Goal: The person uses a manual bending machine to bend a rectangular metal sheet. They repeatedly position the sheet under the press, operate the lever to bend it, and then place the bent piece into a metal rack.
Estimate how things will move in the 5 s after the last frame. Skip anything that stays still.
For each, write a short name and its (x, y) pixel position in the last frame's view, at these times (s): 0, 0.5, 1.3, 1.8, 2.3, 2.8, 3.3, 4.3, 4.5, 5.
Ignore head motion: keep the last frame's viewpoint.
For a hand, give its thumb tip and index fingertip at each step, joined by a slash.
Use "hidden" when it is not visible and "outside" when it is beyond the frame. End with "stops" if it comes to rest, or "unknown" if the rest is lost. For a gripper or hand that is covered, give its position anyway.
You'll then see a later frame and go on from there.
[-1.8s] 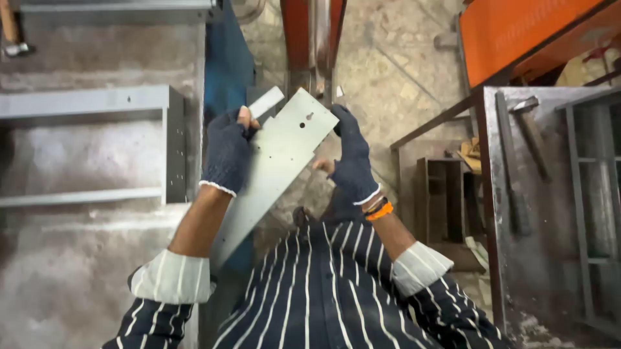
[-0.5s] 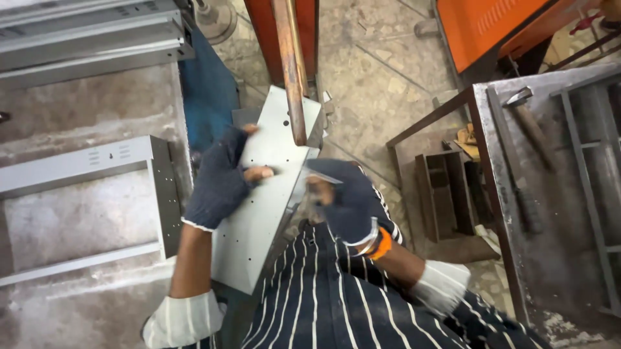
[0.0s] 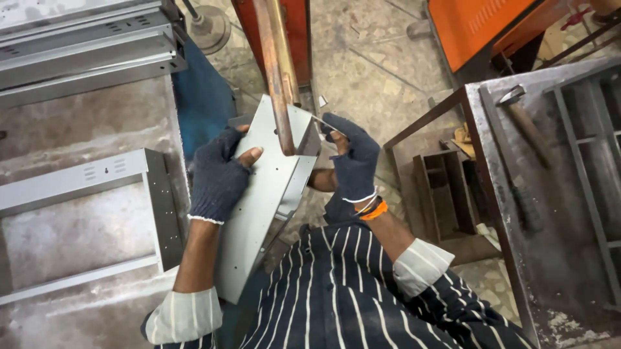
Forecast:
grey sheet-metal box frame: (264, 199) (265, 198) (261, 203) (254, 205) (251, 206) (253, 207) (222, 202) (233, 210) (243, 235) (317, 257)
small flat metal strip: (318, 120) (307, 112) hidden hidden hidden hidden hidden hidden hidden hidden
left hand: (259, 152)/(250, 131) (262, 148)/(253, 129) (261, 145)/(253, 131) (255, 151)/(247, 137) (255, 156)/(247, 142) (260, 149)/(253, 137) (255, 143)/(243, 132) (258, 150)/(248, 155) (258, 172)/(248, 181) (357, 208)/(342, 181)
right hand: (334, 129)/(330, 119) (316, 113)/(305, 107) (298, 156)/(317, 119) (286, 164)/(312, 123) (290, 168)/(310, 130) (305, 161)/(319, 123) (286, 195)/(311, 150) (313, 190)/(319, 155) (327, 180)/(326, 166) (396, 187)/(398, 186)

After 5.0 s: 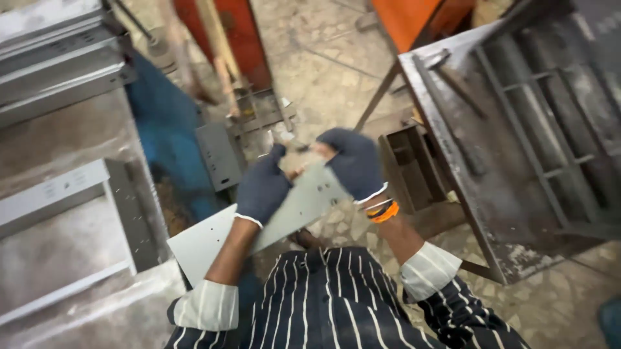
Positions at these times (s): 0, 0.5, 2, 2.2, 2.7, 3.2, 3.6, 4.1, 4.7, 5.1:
grey sheet-metal box frame: (267, 218) (311, 211) (575, 151) (590, 132) (591, 114) (598, 101) (596, 110) (592, 119) (585, 117) (584, 129)
wooden-handled hammer: (456, 83) (456, 83) (456, 83) (456, 83) (456, 83) (436, 64) (447, 43) (427, 64) (446, 75) (448, 44)
left hand: (300, 170)/(284, 149) (364, 156)/(355, 171) (395, 104)/(397, 100) (419, 97)/(414, 93) (433, 85)/(438, 74) (438, 83)/(438, 80) (439, 61)/(430, 64) (405, 80)/(413, 73) (423, 91)/(435, 79) (422, 57)/(435, 50)
right hand: (323, 138)/(327, 138) (395, 235)/(393, 211) (546, 64)/(569, 78) (553, 54)/(575, 66) (552, 48)/(577, 58) (560, 42)/(581, 57) (555, 48)/(575, 61) (549, 53)/(570, 60) (545, 46)/(569, 41) (545, 58)/(562, 60)

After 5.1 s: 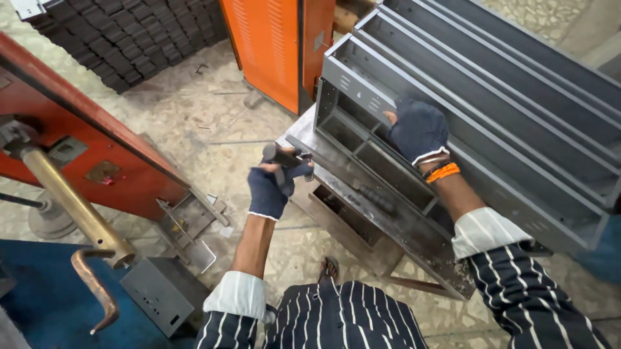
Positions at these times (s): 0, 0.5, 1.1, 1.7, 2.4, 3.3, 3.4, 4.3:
grey sheet-metal box frame: (446, 165) (436, 171) (427, 160) (426, 150) (433, 149) (426, 146) (416, 144) (416, 144)
wooden-handled hammer: (278, 167) (257, 102) (284, 73) (291, 68) (293, 71) (299, 134) (303, 137) (316, 149)
left hand: (278, 161)/(287, 150) (275, 125)/(250, 90) (288, 88)/(283, 65) (294, 99)/(290, 68) (293, 101)/(291, 70) (316, 140)/(294, 127) (320, 147)/(304, 130) (330, 200)/(325, 204)
right hand: (386, 113)/(400, 109) (355, 103)/(368, 93) (337, 81)/(354, 78) (338, 81)/(355, 77) (342, 79)/(359, 79) (348, 90)/(360, 66) (350, 95)/(360, 73) (400, 203)/(405, 193)

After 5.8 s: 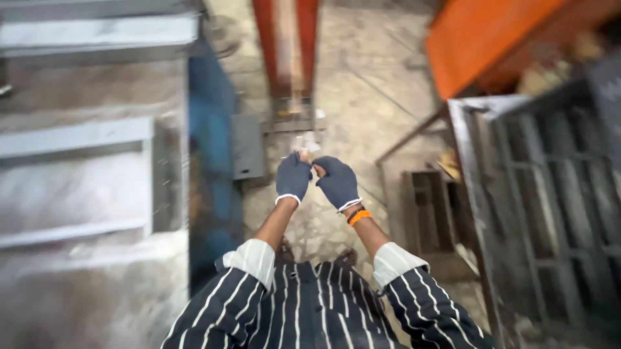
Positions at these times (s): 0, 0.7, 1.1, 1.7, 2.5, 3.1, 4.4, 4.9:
grey sheet-metal box frame: hidden (38, 184) (126, 204) (336, 196) (322, 178) (308, 160) (318, 150) (312, 149)
small flat metal strip: hidden hidden hidden hidden (301, 181) hidden (283, 97) (273, 85)
left hand: (306, 152)/(309, 164) (170, 173)/(166, 176) (248, 182)/(244, 183) (382, 181)/(381, 187) (312, 185)/(316, 193) (308, 170)/(308, 175) (293, 96)/(285, 83) (290, 94)/(260, 59)
right hand: (316, 168)/(316, 166) (208, 168)/(208, 164) (259, 166)/(261, 177) (386, 159)/(368, 158) (328, 157)/(318, 147) (302, 165)/(329, 100) (304, 153)/(327, 95) (304, 152)/(323, 91)

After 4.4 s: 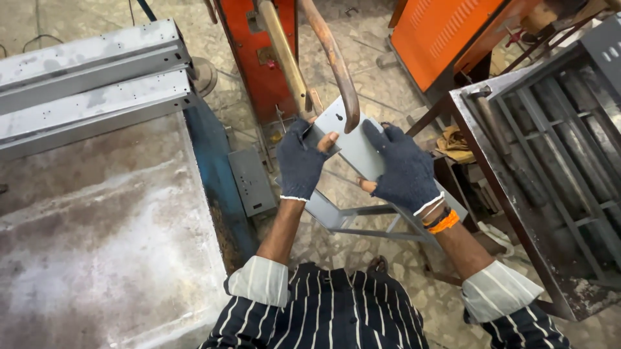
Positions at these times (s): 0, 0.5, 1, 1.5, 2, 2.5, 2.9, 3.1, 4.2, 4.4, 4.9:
grey sheet-metal box frame: (374, 179) (367, 179) (379, 183) (392, 184) (394, 185) (391, 186) (392, 184) (391, 183) (399, 177) (410, 167) (418, 155)
small flat metal strip: (322, 136) (309, 126) (308, 134) (307, 140) (310, 147) (309, 150) (307, 147) (308, 149) (314, 143) hidden hidden
left hand: (336, 133)/(319, 122) (330, 131)/(288, 104) (316, 124)/(302, 109) (319, 138)/(303, 119) (319, 143)/(311, 127) (321, 144)/(323, 135) (319, 143)/(320, 137) (321, 144)/(321, 137) (327, 142)/(317, 117) (357, 170)/(331, 135) (354, 163)/(326, 136)
right hand: (360, 185)/(370, 124) (359, 185)/(365, 121) (363, 185)/(367, 124) (372, 193)/(369, 133) (373, 195)/(368, 138) (372, 199)/(365, 139) (369, 195)/(364, 139) (370, 197)/(365, 140) (375, 183)/(367, 129) (391, 181)/(373, 132) (406, 175)/(371, 129)

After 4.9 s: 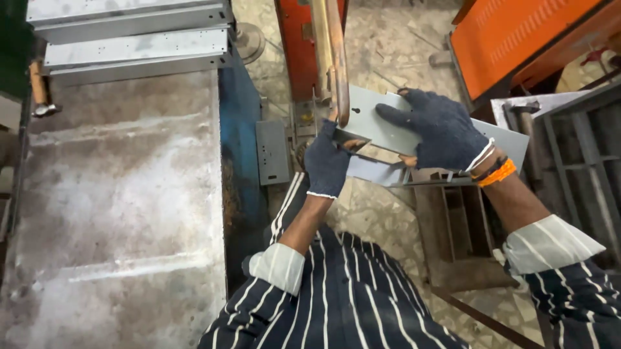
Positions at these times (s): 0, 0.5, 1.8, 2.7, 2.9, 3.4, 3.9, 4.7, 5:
grey sheet-metal box frame: (422, 143) (412, 153) (411, 141) (413, 136) (412, 138) (399, 172) (393, 184) (375, 189) (348, 187)
small flat metal strip: hidden hidden hidden (326, 130) (326, 127) hidden hidden (299, 120) (293, 112)
left hand: (357, 139)/(334, 105) (355, 139)/(334, 99) (338, 125)/(322, 96) (344, 139)/(320, 106) (345, 143)/(310, 104) (333, 119)/(333, 113) (344, 141)/(347, 122) (296, 135)/(300, 142) (287, 130)/(289, 141)
right hand: (404, 160)/(377, 105) (392, 170)/(381, 114) (390, 151)/(368, 102) (390, 162)/(372, 113) (391, 161)/(373, 110) (377, 172)/(386, 110) (378, 178)/(413, 115) (448, 224)/(515, 140) (482, 209)/(543, 148)

